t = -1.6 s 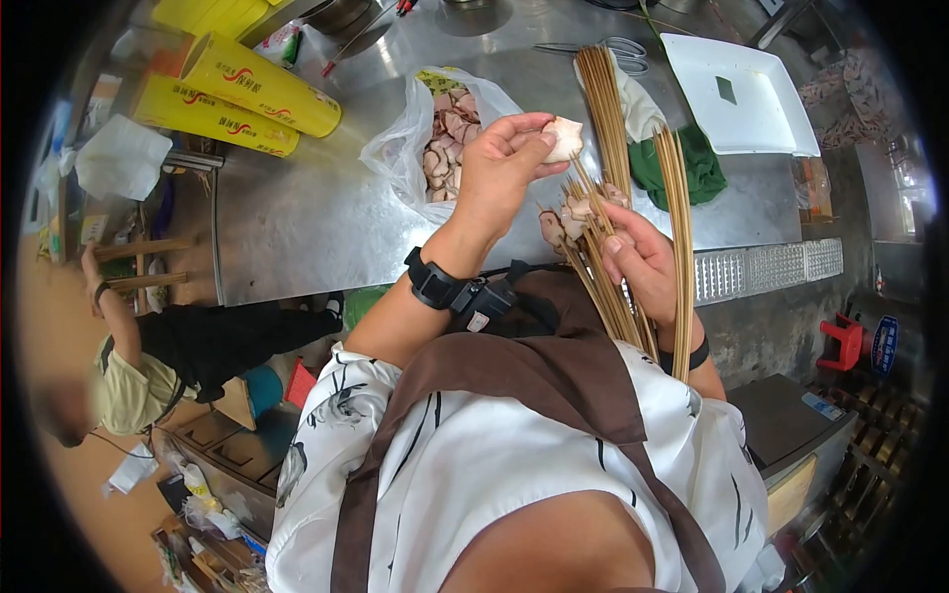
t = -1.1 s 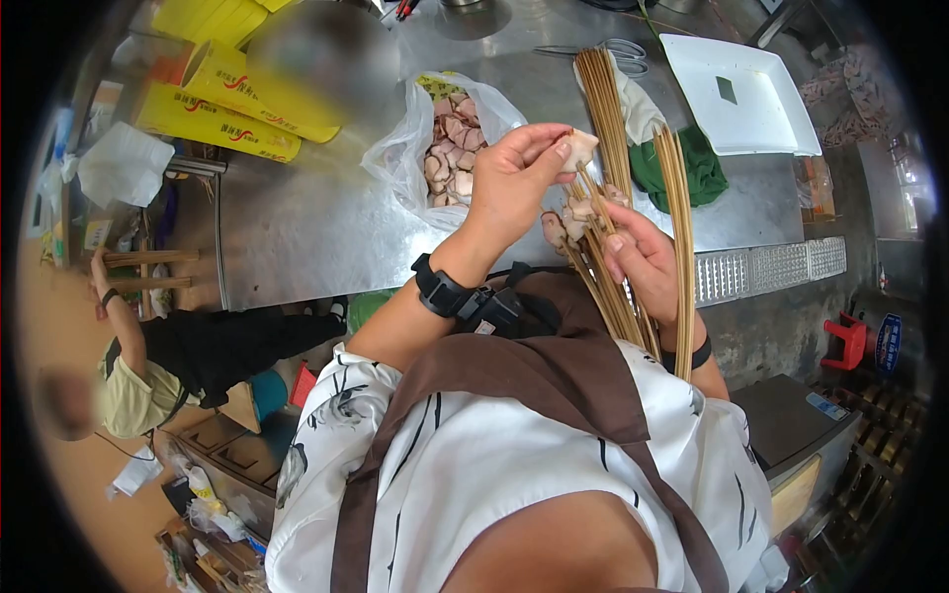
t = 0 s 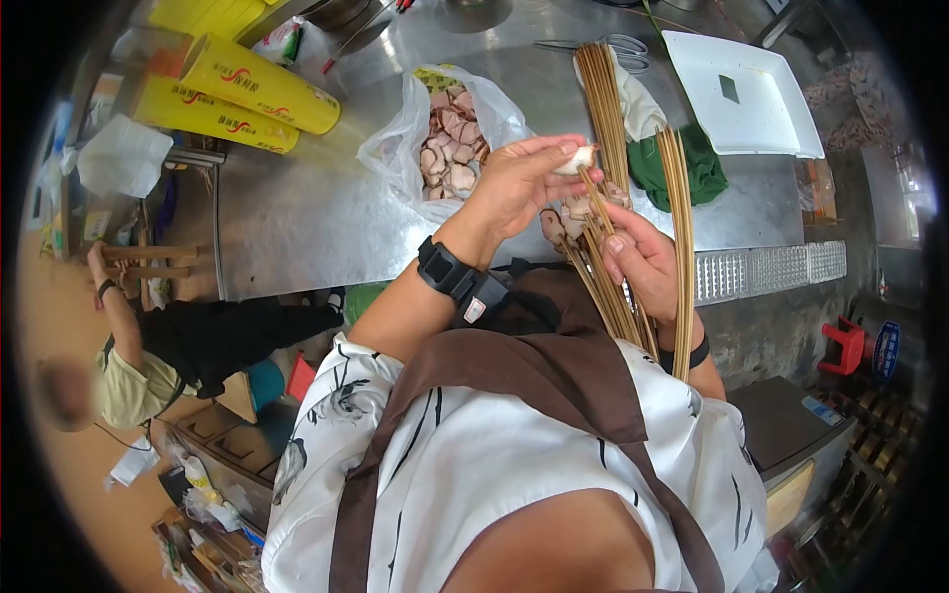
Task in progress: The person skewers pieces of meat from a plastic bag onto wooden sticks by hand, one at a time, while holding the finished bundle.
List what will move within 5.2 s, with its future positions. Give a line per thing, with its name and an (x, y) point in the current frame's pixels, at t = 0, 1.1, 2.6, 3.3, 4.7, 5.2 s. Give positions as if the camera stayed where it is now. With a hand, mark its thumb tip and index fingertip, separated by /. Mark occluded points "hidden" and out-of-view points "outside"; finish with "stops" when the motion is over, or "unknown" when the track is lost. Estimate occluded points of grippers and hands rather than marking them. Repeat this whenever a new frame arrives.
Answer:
bundle of meat-tipped skewers: (608, 288) (608, 286) (617, 291) (611, 274) (581, 272) (571, 261)
bundle of bare wooden skewers: (684, 248) (682, 245) (689, 250) (686, 230) (667, 221) (668, 222)
pale meat slice: (577, 160) (585, 166) (612, 186) (599, 183) hidden (542, 207)
single wooden skewer: (612, 237) (615, 246) (629, 267) hidden hidden hidden
left hand: (566, 143)/(583, 142) (568, 152)/(579, 145) (596, 185)/(600, 165) (587, 182)/(588, 168) (573, 162)/(568, 144) (471, 167)/(469, 160)
right hand: (614, 240)/(596, 202) (615, 240)/(601, 195) (625, 232)/(625, 216) (616, 238)/(603, 209) (598, 206)/(580, 185) (591, 232)/(582, 194)

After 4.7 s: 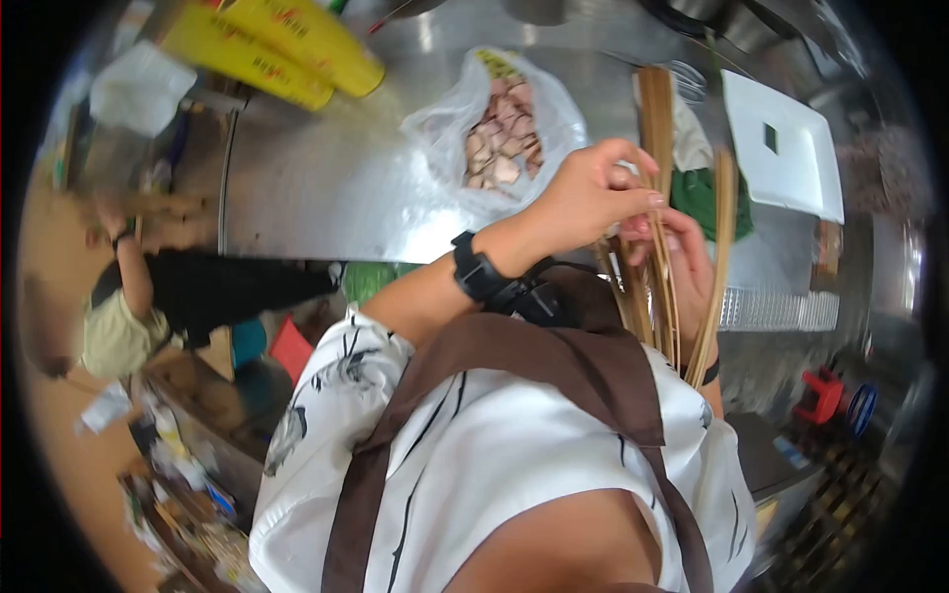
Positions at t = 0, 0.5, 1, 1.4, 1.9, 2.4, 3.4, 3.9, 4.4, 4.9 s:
brown-edged meat slice: hidden hidden hidden hidden (521, 126) (566, 137) (601, 155) (621, 162) (626, 161) (633, 167)
single wooden skewer: (663, 267) (645, 252) (641, 254) (643, 252) (638, 248) (632, 252) (640, 255) (645, 254) (650, 253) (656, 254)
left hand: (655, 194)/(650, 174) (527, 164)/(524, 156) (524, 157)/(523, 142) (527, 150)/(521, 142) (509, 125)/(511, 123) (556, 127)/(564, 129) (594, 142)/(603, 138) (621, 163)/(626, 149) (621, 152)/(616, 121) (623, 155)/(627, 149)
right hand: (663, 239)/(647, 213) (648, 260)/(644, 221) (645, 264)/(641, 221) (647, 261)/(644, 219) (640, 256)/(635, 214) (634, 261)/(628, 218) (642, 264)/(636, 221) (652, 259)/(642, 219) (656, 258)/(647, 217) (661, 258)/(651, 215)

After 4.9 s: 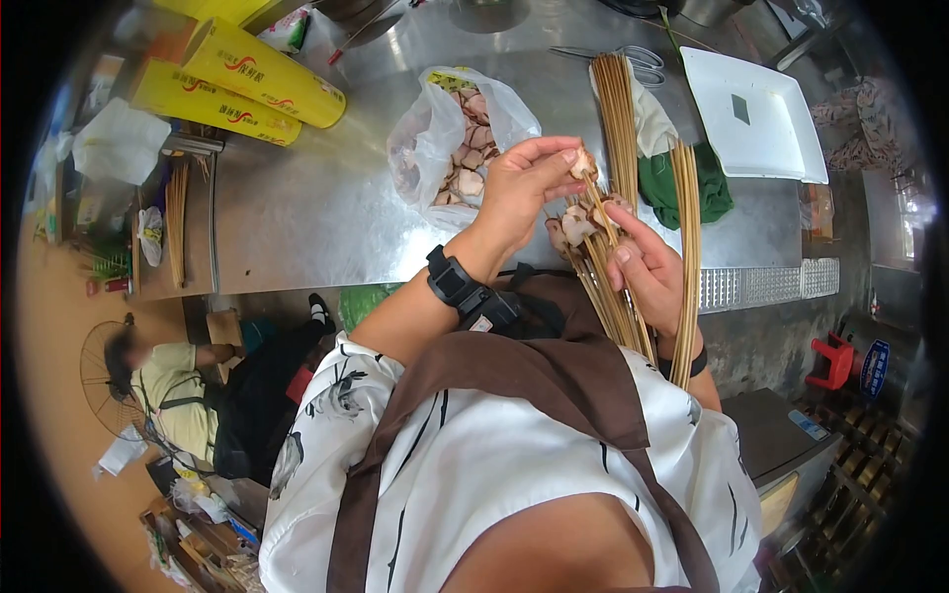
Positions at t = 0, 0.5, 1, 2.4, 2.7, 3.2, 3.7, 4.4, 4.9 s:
bundle of meat-tipped skewers: (609, 289) (613, 293) (614, 292) (607, 283) (596, 276) (598, 271) (597, 267) (569, 279) (582, 311)
bundle of bare wooden skewers: (691, 262) (693, 263) (693, 262) (699, 244) (689, 237) (686, 232) (683, 223) (670, 236) (652, 267)
brown-edged meat slice: (581, 163) (591, 173) (589, 165) (596, 184) (596, 175) (609, 195) (604, 195) (562, 187) hidden
left hand: (568, 153)/(574, 146) (579, 163)/(591, 158) (577, 157)/(589, 145) (605, 173)/(616, 162) (592, 152)/(603, 142) (601, 170)/(611, 159) (599, 175)/(610, 164) (582, 194)/(583, 187) (593, 173)/(598, 151)
right hand: (622, 252)/(608, 209) (624, 250)/(613, 207) (627, 248)/(616, 209) (630, 249)/(629, 241) (625, 233)/(624, 229) (621, 229)/(619, 224) (615, 224)/(613, 217) (593, 258)/(590, 242) (564, 267)/(552, 263)

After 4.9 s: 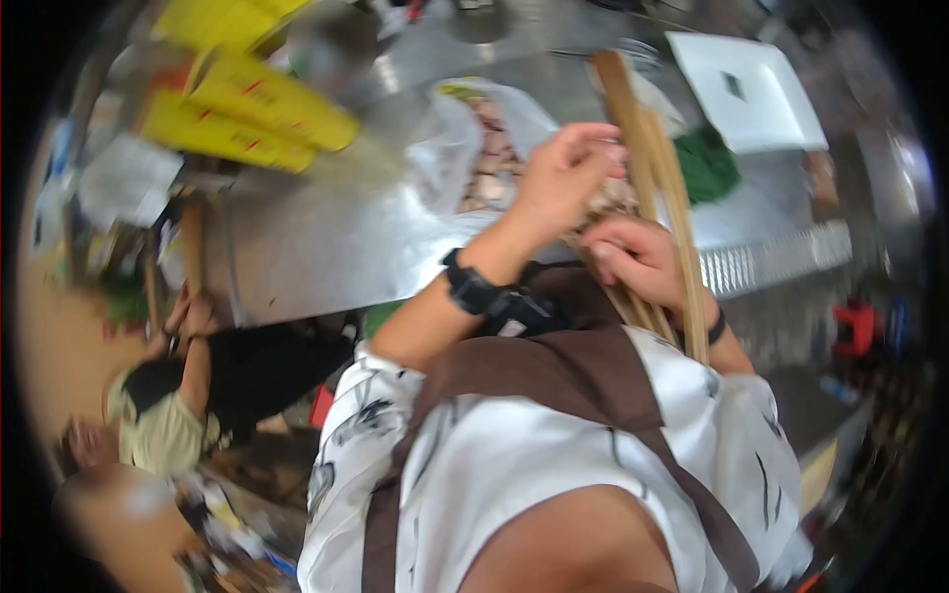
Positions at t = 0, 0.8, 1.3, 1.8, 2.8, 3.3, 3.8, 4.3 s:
bundle of meat-tipped skewers: (623, 289) (623, 284) (621, 280) (607, 275) (596, 264) (637, 234) (627, 237) (640, 246)
bundle of bare wooden skewers: (682, 237) (673, 248) (672, 239) (678, 238) (675, 216) (712, 188) (704, 197) (700, 214)
single wooden skewer: hidden hidden hidden (629, 227) (601, 218) (643, 200) (637, 200) hidden
left hand: (617, 156)/(617, 136) (642, 145)/(624, 133) (637, 144)/(624, 133) (603, 161)/(589, 110) (570, 164)/(567, 135) (483, 171)/(479, 160) (501, 181)/(502, 175) (591, 149)/(595, 143)
right hand: (600, 249)/(588, 247) (590, 244)/(572, 240) (589, 242)/(573, 240) (607, 210)/(589, 183) (598, 225)/(588, 184) (649, 201)/(630, 171) (643, 201)/(624, 170) (633, 217)/(617, 175)

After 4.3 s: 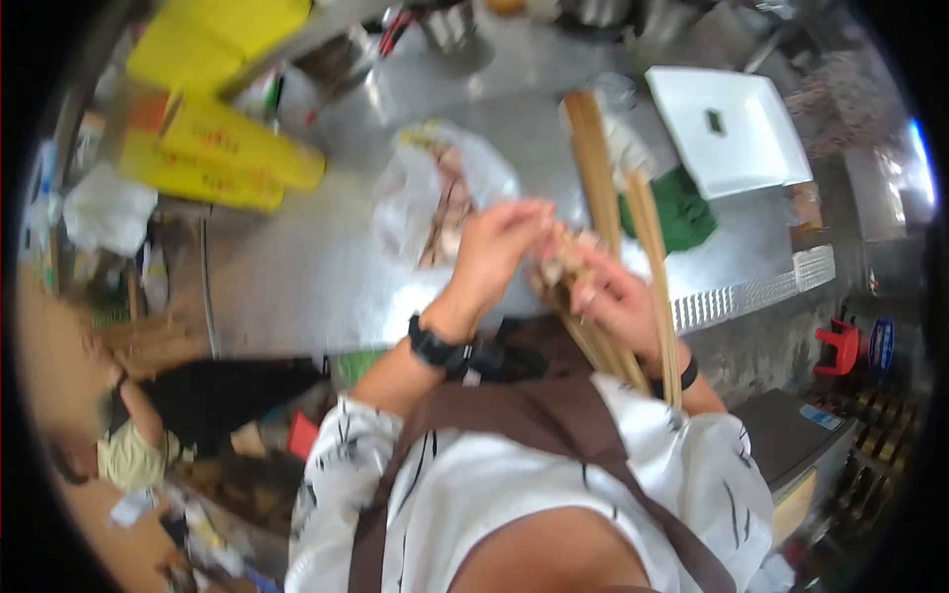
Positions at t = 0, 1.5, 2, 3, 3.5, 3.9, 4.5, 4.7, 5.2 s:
bundle of meat-tipped skewers: (590, 323) (569, 318) (574, 312) (591, 325) (591, 325) (591, 331) (592, 339) (595, 335) (596, 332)
bundle of bare wooden skewers: (658, 289) (652, 270) (656, 270) (667, 285) (669, 288) (668, 294) stops
pale meat slice: hidden (443, 251) (445, 254) (523, 204) (530, 205) (533, 211) (542, 222) (548, 220) (552, 220)
single wooden skewer: hidden (581, 273) (586, 272) (589, 286) (591, 285) (591, 291) (593, 298) stops
left hand: (543, 219)/(549, 209) (433, 249)/(433, 238) (440, 258)/(447, 241) (504, 198)/(513, 189) (516, 206)/(522, 188) (521, 210)/(524, 192) (536, 223)/(535, 197) (536, 215)/(539, 194) (539, 209)/(550, 202)
right hand: (584, 293)/(570, 246) (586, 278)/(571, 253) (590, 277)/(575, 251) (593, 290)/(575, 254) (597, 292)/(580, 255) (596, 298)/(579, 262) stops

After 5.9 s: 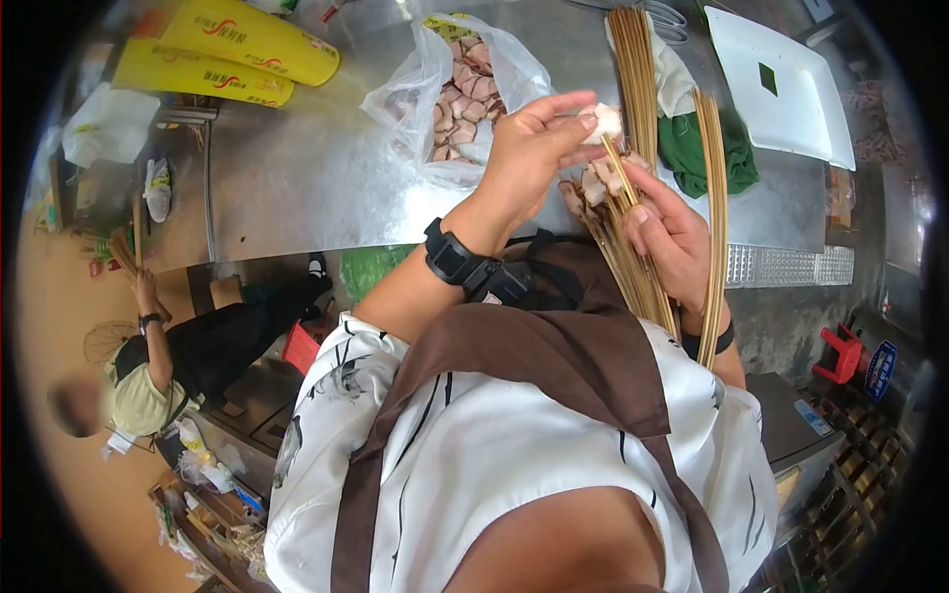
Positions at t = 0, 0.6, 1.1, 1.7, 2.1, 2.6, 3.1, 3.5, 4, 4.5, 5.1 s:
bundle of meat-tipped skewers: (626, 252) (629, 251) (628, 252) (628, 260) (630, 268) (632, 267) (643, 253) (634, 263) (623, 266) (620, 282) (627, 272)
bundle of bare wooden skewers: (719, 228) (720, 227) (718, 225) (717, 231) (717, 238) (708, 245) (704, 246) (695, 251) (687, 257) (686, 250) (693, 237)
pale meat slice: (601, 123) (605, 120) (617, 127) (622, 153) (625, 171) (622, 178) (623, 178) (614, 185) (604, 192) hidden hidden
single wooden skewer: (636, 211) (640, 210) (640, 214) (643, 239) (648, 250) hidden hidden hidden hidden hidden hidden
left hand: (586, 116)/(598, 105) (591, 112)/(596, 94) (603, 126)/(608, 106) unknown
right hand: (639, 213)/(624, 167) (641, 209)/(628, 164) (640, 207)/(638, 182) (638, 208)/(650, 201) (637, 215)/(645, 195) (614, 246)/(607, 238) (607, 245)/(600, 231) (601, 252)/(592, 243) (593, 259)/(585, 250) (592, 250)/(583, 239) (601, 237)/(593, 226)

